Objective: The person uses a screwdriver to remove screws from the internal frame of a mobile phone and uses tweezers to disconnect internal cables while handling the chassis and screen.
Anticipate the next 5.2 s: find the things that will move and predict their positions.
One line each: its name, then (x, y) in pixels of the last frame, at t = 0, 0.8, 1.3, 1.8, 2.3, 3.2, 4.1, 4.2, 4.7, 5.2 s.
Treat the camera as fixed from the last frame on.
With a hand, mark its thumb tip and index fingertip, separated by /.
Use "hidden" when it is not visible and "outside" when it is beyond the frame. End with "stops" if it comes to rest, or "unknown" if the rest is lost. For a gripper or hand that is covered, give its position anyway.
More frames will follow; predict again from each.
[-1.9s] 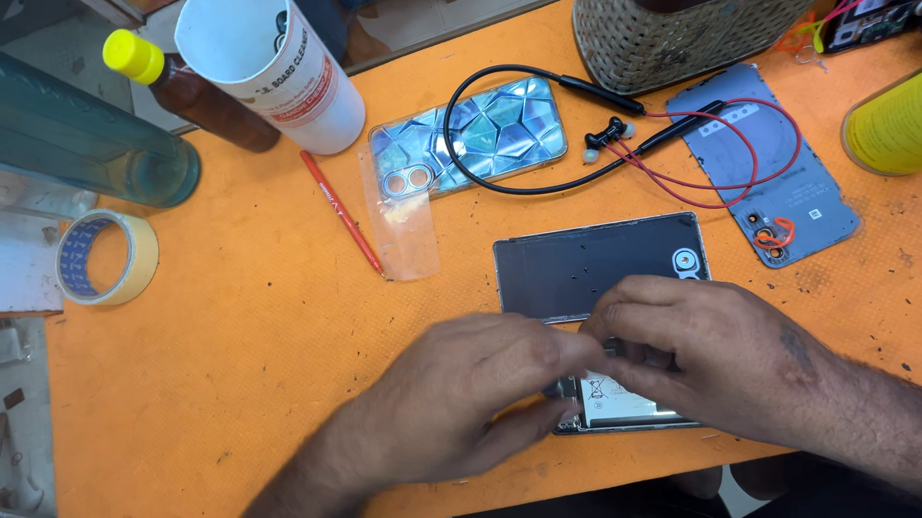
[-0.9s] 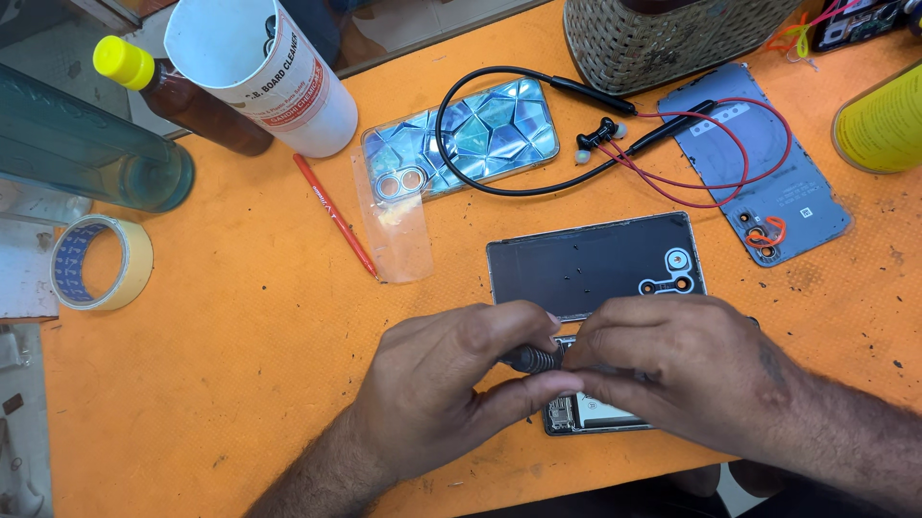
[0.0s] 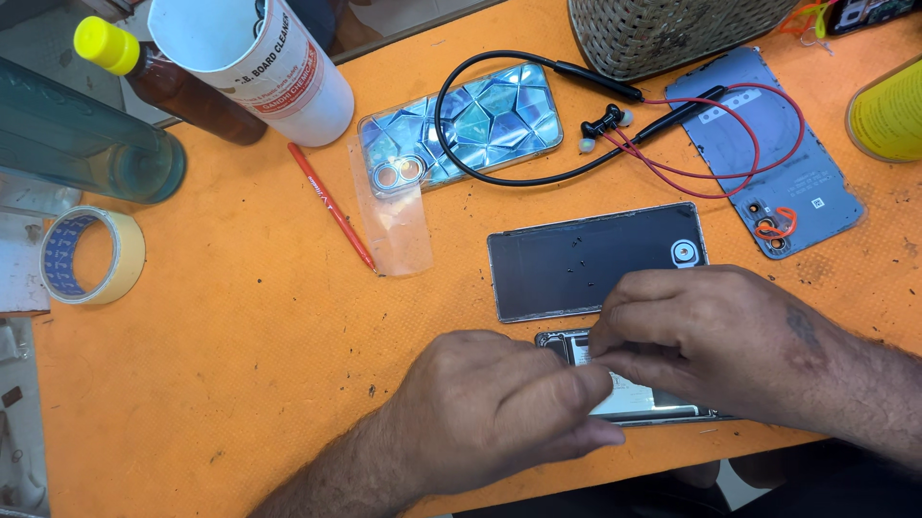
opened black smartphone with white battery label: (651, 394) (653, 393) (654, 396) (654, 396) (659, 382) (659, 382) (659, 382) (659, 382) (659, 382) (624, 398)
left hand: (614, 445)/(599, 394) (591, 478)/(600, 442) (609, 489)/(632, 469) (584, 464)/(618, 435) (588, 470)/(610, 444) (585, 454)/(606, 401) (593, 438)/(561, 371) (597, 442)/(561, 382) (585, 470)/(586, 423) (556, 495)/(580, 476)
right hand: (612, 373)/(609, 349) (604, 376)/(606, 355) (605, 375)/(601, 349) (607, 365)/(605, 342) (677, 260)/(643, 254) (611, 424)/(593, 382) (618, 352)/(611, 322) (622, 329)/(612, 297) (617, 312)/(610, 276) (607, 397)/(597, 370)

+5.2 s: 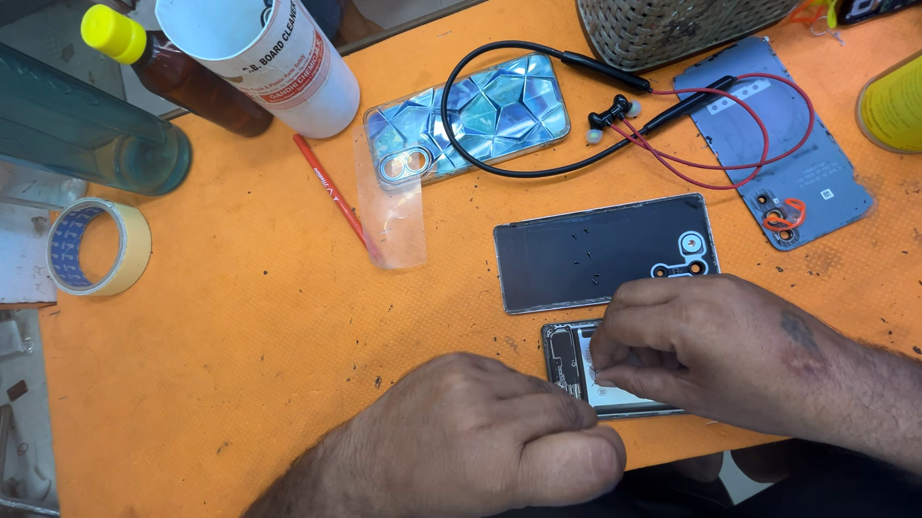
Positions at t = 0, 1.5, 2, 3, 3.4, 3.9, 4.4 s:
opened black smartphone with white battery label: (634, 391) (633, 394) (633, 394) (634, 395) (632, 396) (659, 372) (659, 372)
gray precision screwdriver: hidden hidden hidden hidden (556, 388) (507, 310) (487, 303)
left hand: (563, 488)/(587, 469) (581, 490)/(610, 469) (569, 463)/(597, 439) (567, 448)/(600, 413) (582, 432)/(575, 370) (555, 337)/(503, 275) (548, 317)/(487, 254)
right hand: (614, 390)/(604, 363) (615, 395)/(605, 360) (615, 389)/(606, 362) (615, 389)/(607, 362) (612, 396)/(605, 362) (609, 333)/(607, 305) (622, 293)/(613, 264)

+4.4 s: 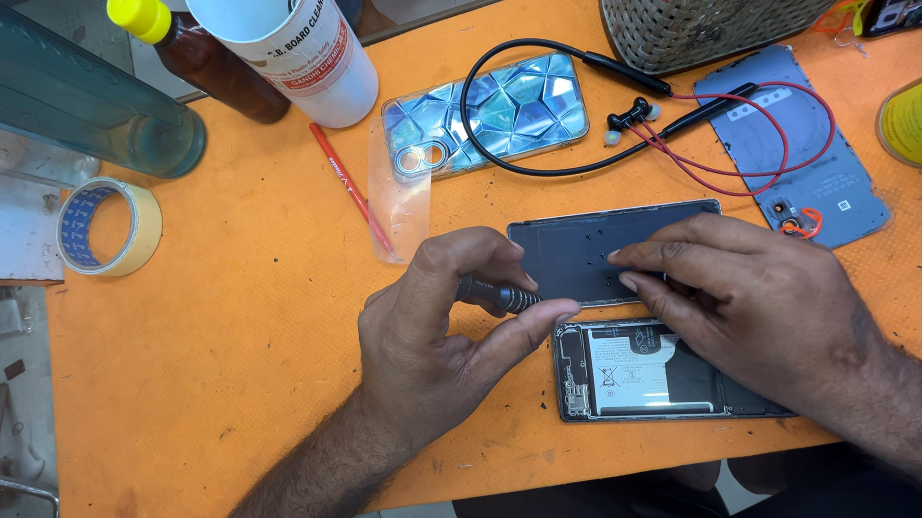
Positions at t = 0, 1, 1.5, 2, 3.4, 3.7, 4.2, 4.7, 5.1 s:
opened black smartphone with white battery label: (673, 373) (673, 373) hidden hidden (663, 360) (659, 353) (659, 356) (667, 354) (667, 354)
gray precision screwdriver: (503, 296) (531, 296) (527, 295) (537, 305) (583, 375) (584, 379) (587, 390) (524, 334) (462, 290)
small black phone speaker module: (573, 373) (573, 373) (573, 373) (573, 373) (573, 373) (573, 373) (573, 373) (564, 335) (541, 263)
left hand: (562, 313)/(505, 248) (570, 359)/(554, 328) (567, 363)/(551, 330) (561, 443)/(552, 350) (566, 408)/(543, 393) (563, 406)/(547, 390) (570, 419)/(557, 390) (548, 402)/(529, 372) (511, 299)/(488, 293)

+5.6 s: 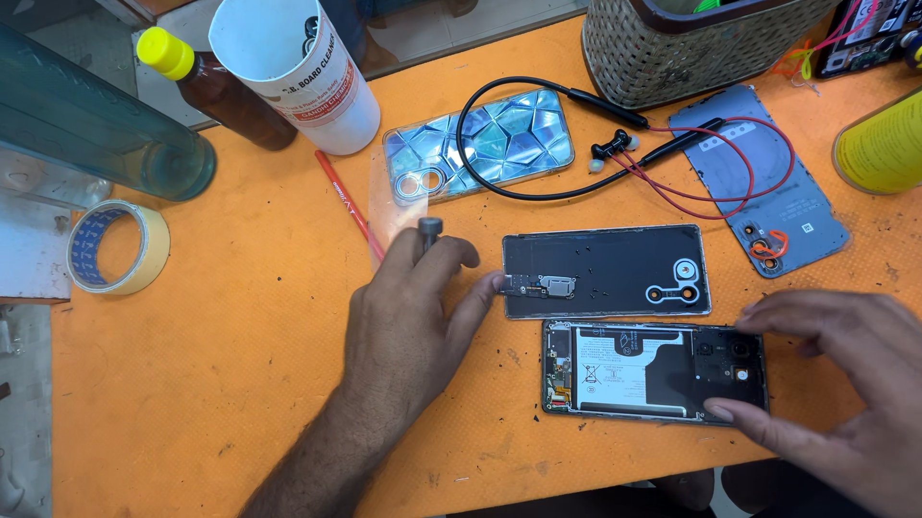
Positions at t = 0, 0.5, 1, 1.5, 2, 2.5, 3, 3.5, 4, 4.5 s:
opened black smartphone with white battery label: (654, 373) (653, 374) (659, 385) (712, 413) (713, 418) (714, 426) (726, 427) (742, 422) (747, 414) (739, 402)
gray precision screwdriver: (429, 239) (457, 239) (451, 269) stops
left hand: (491, 285)/(466, 265) (466, 277)/(455, 257) (520, 302)/(503, 260) (603, 413)/(610, 412) (610, 422)/(625, 440) (616, 434)/(631, 435) (614, 430)/(639, 447) (591, 417)/(595, 430) (603, 394)/(619, 395) (639, 457)/(624, 366)
right hand: (733, 414)/(763, 331) (751, 444)/(755, 323) (748, 447)/(773, 343) (763, 434)/(835, 354) (705, 506)/(680, 342) (702, 503)/(694, 363) (719, 493)/(717, 363) (730, 485)/(741, 356) (725, 486)/(721, 344) (720, 478)/(717, 324)

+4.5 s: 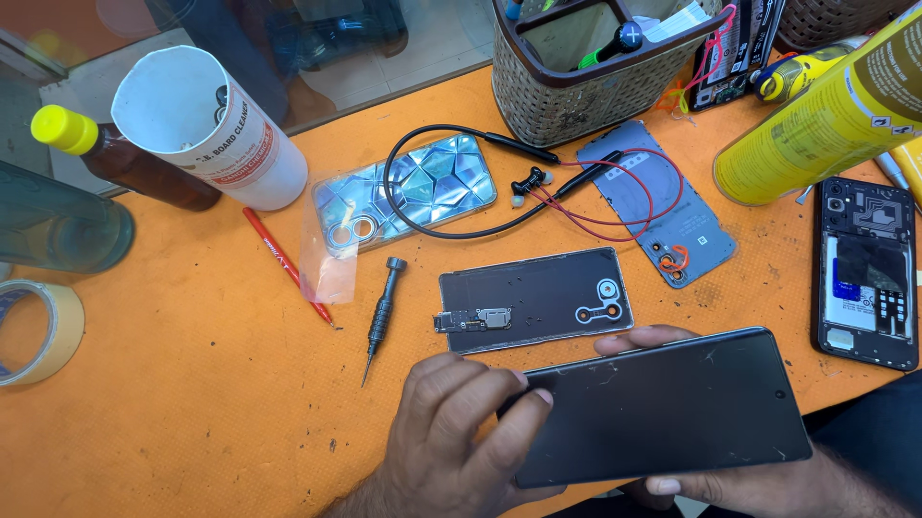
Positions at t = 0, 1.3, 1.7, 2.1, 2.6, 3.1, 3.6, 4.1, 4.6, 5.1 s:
opened black smartphone with white battery label: (651, 409) (655, 343) (560, 356) (532, 341) (503, 346) (506, 356) (506, 355) (506, 355) (500, 350) (503, 357)
left hand: (574, 476)/(544, 392) (559, 445)/(557, 373) (544, 440)/(554, 396) (540, 414)/(545, 369) (548, 426)/(548, 375) (542, 422)/(551, 387) (547, 422)/(552, 382) (543, 418)/(551, 384) (530, 409)/(549, 342) (526, 399)/(554, 360)
right hand: (651, 481)/(632, 335) (663, 420)/(653, 301) (657, 422)/(603, 324) (635, 388)/(615, 327) (619, 414)/(612, 375) (640, 402)/(627, 376) (632, 399)/(631, 373) (630, 400)/(628, 371) (605, 429)/(602, 381) (596, 447)/(593, 411)

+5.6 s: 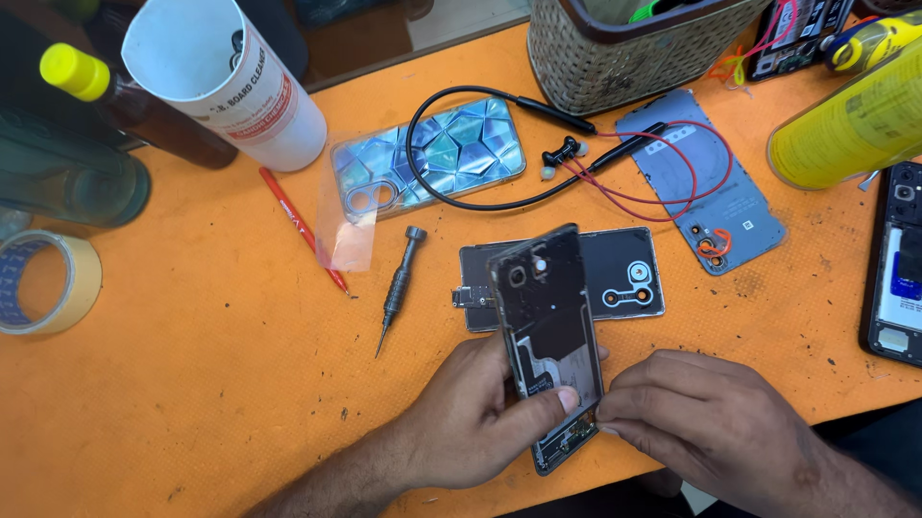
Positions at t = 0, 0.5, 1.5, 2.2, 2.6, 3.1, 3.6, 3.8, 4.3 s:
opened black smartphone with white battery label: (547, 345) (548, 350) (548, 352) (543, 345) (538, 335) stops
left hand: (565, 395)/(582, 354) (564, 402)/(561, 384) (564, 398)/(572, 356) (559, 390)/(571, 348) (561, 387)/(571, 356) (562, 386)/(571, 348) (567, 392)/(569, 357) (572, 396)/(571, 367) (572, 397)/(569, 370)
right hand: (614, 439)/(609, 412) (617, 451)/(602, 419) (660, 443)/(603, 407) (625, 451)/(620, 410) (642, 422)/(636, 393) (643, 410)/(639, 378) (637, 407)/(632, 378) (636, 403)/(629, 375) (627, 406)/(630, 381)

